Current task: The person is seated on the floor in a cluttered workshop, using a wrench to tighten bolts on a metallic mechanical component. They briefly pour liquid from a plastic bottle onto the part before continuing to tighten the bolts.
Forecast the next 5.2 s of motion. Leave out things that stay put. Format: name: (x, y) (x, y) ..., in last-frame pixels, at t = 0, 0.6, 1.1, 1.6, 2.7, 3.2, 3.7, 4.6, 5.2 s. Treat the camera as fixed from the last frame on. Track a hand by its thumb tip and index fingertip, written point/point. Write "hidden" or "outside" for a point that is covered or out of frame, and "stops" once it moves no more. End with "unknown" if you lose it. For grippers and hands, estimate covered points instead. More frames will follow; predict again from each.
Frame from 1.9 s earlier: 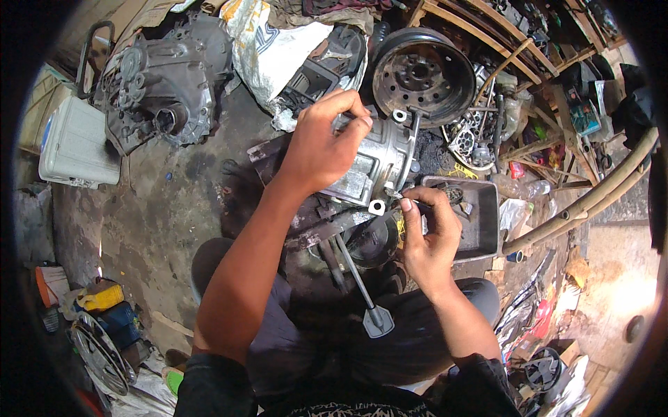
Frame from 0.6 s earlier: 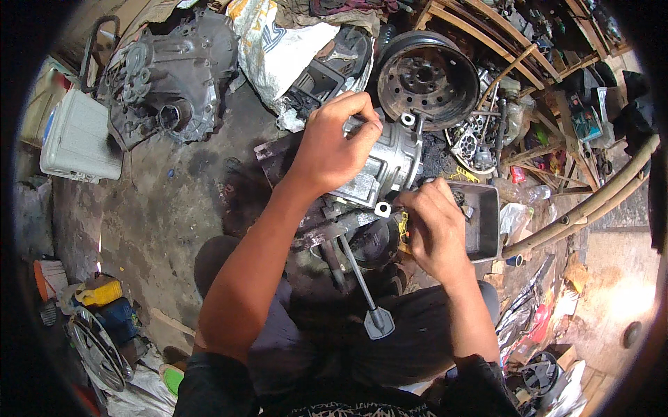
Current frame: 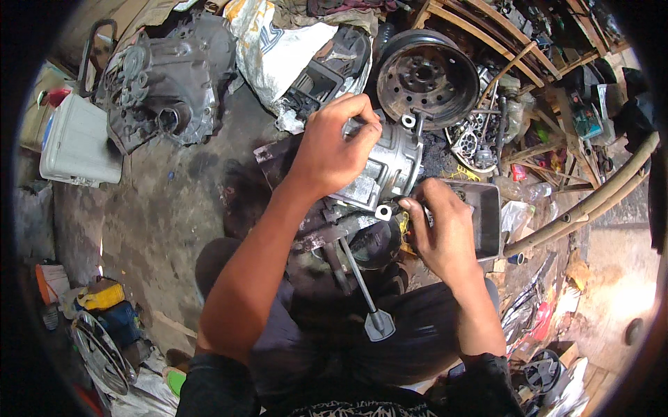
small wire brush: (421, 206) hidden hidden (396, 201) (413, 170) hidden hidden (412, 218) (406, 205)
left hand: (372, 126)/(368, 126) (375, 126)/(370, 127) (373, 124)/(368, 121) (368, 124)/(366, 121) (366, 123)/(364, 120) (367, 123)/(364, 122) (364, 121)/(365, 120) (364, 135)/(365, 129) (362, 136)/(367, 131)
right hand: (407, 209)/(420, 197) (412, 219)/(411, 207) (412, 221)/(412, 216) (415, 219)/(411, 208) (426, 200)/(427, 188) (417, 215)/(419, 205) (416, 214)/(416, 198) (431, 240)/(427, 219) (423, 236)/(419, 221)

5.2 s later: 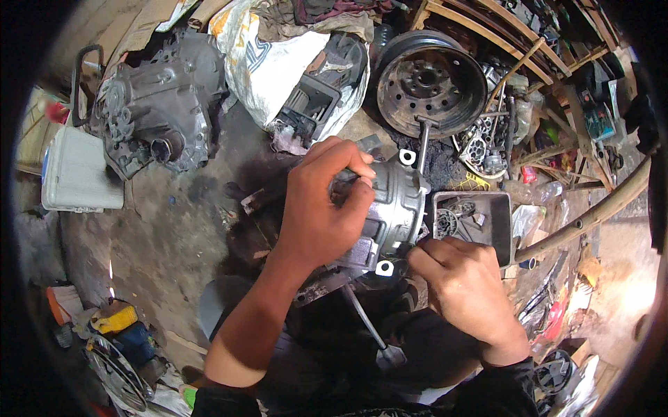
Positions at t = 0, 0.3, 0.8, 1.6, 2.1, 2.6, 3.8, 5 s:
silver metal compressor housing: (378, 213) (378, 213) (372, 200) stops
small wire brush: (409, 248) (405, 243) (399, 236) (401, 235) (397, 238) (399, 231) (396, 237) (453, 233)
left hand: (357, 180)/(362, 174) (356, 177)/(358, 174) (352, 164)/(351, 160) (354, 160)/(352, 158) (353, 160)/(352, 158) (355, 158)/(353, 157) (353, 157)/(351, 156) (343, 158)/(354, 139)
right hand: (428, 280)/(423, 267) (414, 280)/(410, 266) (411, 263)/(409, 250) (423, 257)/(417, 245) (417, 253)/(414, 250) (424, 249)/(417, 237) (409, 250)/(416, 248) (452, 246)/(452, 237)

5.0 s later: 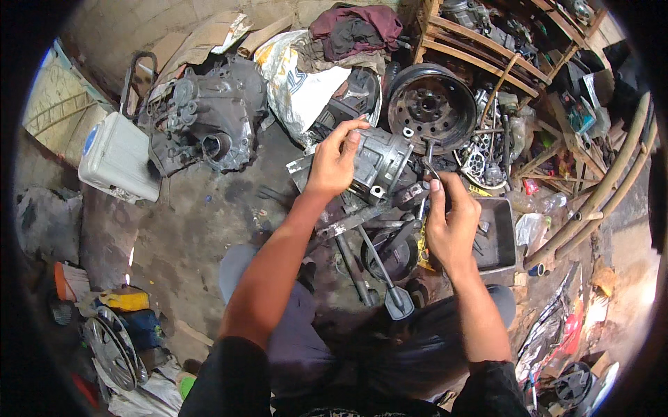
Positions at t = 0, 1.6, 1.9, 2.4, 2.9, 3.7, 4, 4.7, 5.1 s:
small wire brush: (433, 174) (380, 208) (398, 199) (391, 217) (385, 211) (393, 198) (394, 198) (394, 205) (395, 210)
left hand: (358, 129)/(366, 126) (357, 126)/(381, 138) (360, 124)/(383, 137) (360, 124)/(385, 137) (360, 123)/(382, 135) stops
right hand: (433, 183)/(433, 178) (382, 222)/(380, 207) (391, 206)/(394, 194) (386, 217)/(387, 211) (381, 216)/(381, 208) (388, 202)/(392, 199) (387, 197)/(392, 194) (384, 204)/(389, 202) (390, 206)/(393, 202)

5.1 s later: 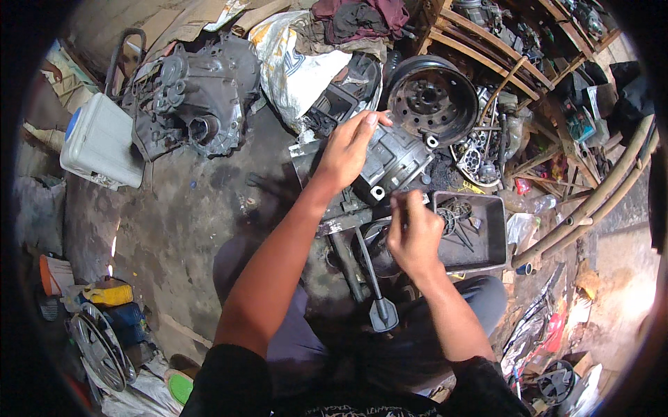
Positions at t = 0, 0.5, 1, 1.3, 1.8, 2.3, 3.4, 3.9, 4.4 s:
small wire brush: (402, 207) (405, 208) (440, 192) (417, 178) (408, 193) (405, 190) (415, 180) (409, 191) (406, 193)
left hand: (370, 111)/(385, 126) (362, 111)/(385, 124) (351, 105)/(368, 119) (377, 95)/(389, 122) (379, 97)/(388, 133) stops
right hand: (396, 203)/(401, 199) (395, 208)/(402, 205) (432, 194)/(430, 186) (421, 184)/(415, 174) (413, 201)/(402, 181) (415, 196)/(404, 182) (421, 185)/(416, 174) (408, 191)/(404, 181) (408, 199)/(402, 189)

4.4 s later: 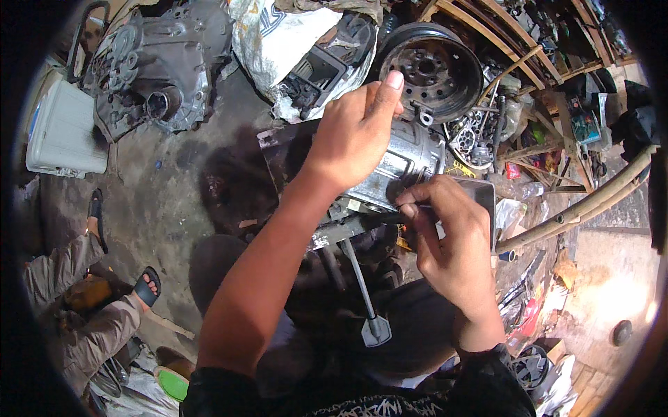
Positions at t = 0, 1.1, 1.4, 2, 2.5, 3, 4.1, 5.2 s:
silver metal compressor housing: (395, 165) (389, 160) (386, 163) (387, 173) (388, 174) (389, 175) (385, 179) (383, 173)
small wire brush: (414, 206) (423, 176) (432, 191) (426, 215) (431, 215) (436, 215) (425, 204) (446, 186)
left hand: (393, 72)/(392, 116) (390, 67)/(391, 111) (387, 77)/(380, 116) (402, 100)/(376, 120) (409, 110)/(380, 108) (412, 111)/(382, 107) (397, 108)/(376, 117) (394, 99)/(377, 113)
right hand: (416, 212)/(410, 202) (425, 183)/(423, 172) (434, 199)/(431, 182) (425, 222)/(428, 219) (420, 208)/(433, 210) (430, 216)/(440, 213) (423, 211)/(431, 208) (447, 190)/(443, 181)

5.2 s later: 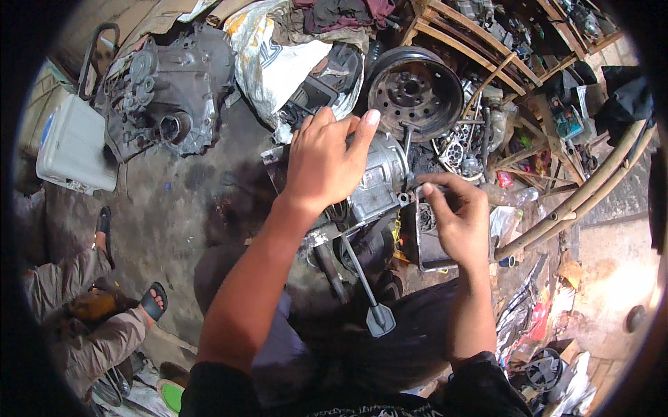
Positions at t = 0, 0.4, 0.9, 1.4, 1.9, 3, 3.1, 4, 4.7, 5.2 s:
small wire brush: (423, 186) (416, 183) (396, 188) (393, 183) (403, 197) (406, 199) (401, 198) (409, 203) (409, 206) (397, 187)
left hand: (369, 116)/(360, 130) (368, 117)/(359, 131) (368, 118)/(359, 131) (372, 117)/(360, 131) (374, 121)/(361, 132) (369, 103)/(374, 135) (369, 113)/(385, 134) (371, 110)/(383, 152) stops
right hand: (424, 189)/(420, 182) (411, 189)/(412, 174) (396, 202)/(398, 189) (394, 194)/(398, 182) (398, 204)/(401, 189) (412, 204)/(408, 187) (409, 204)/(405, 186) (398, 207)/(401, 190) (398, 208)/(399, 195) (389, 193)/(391, 178)

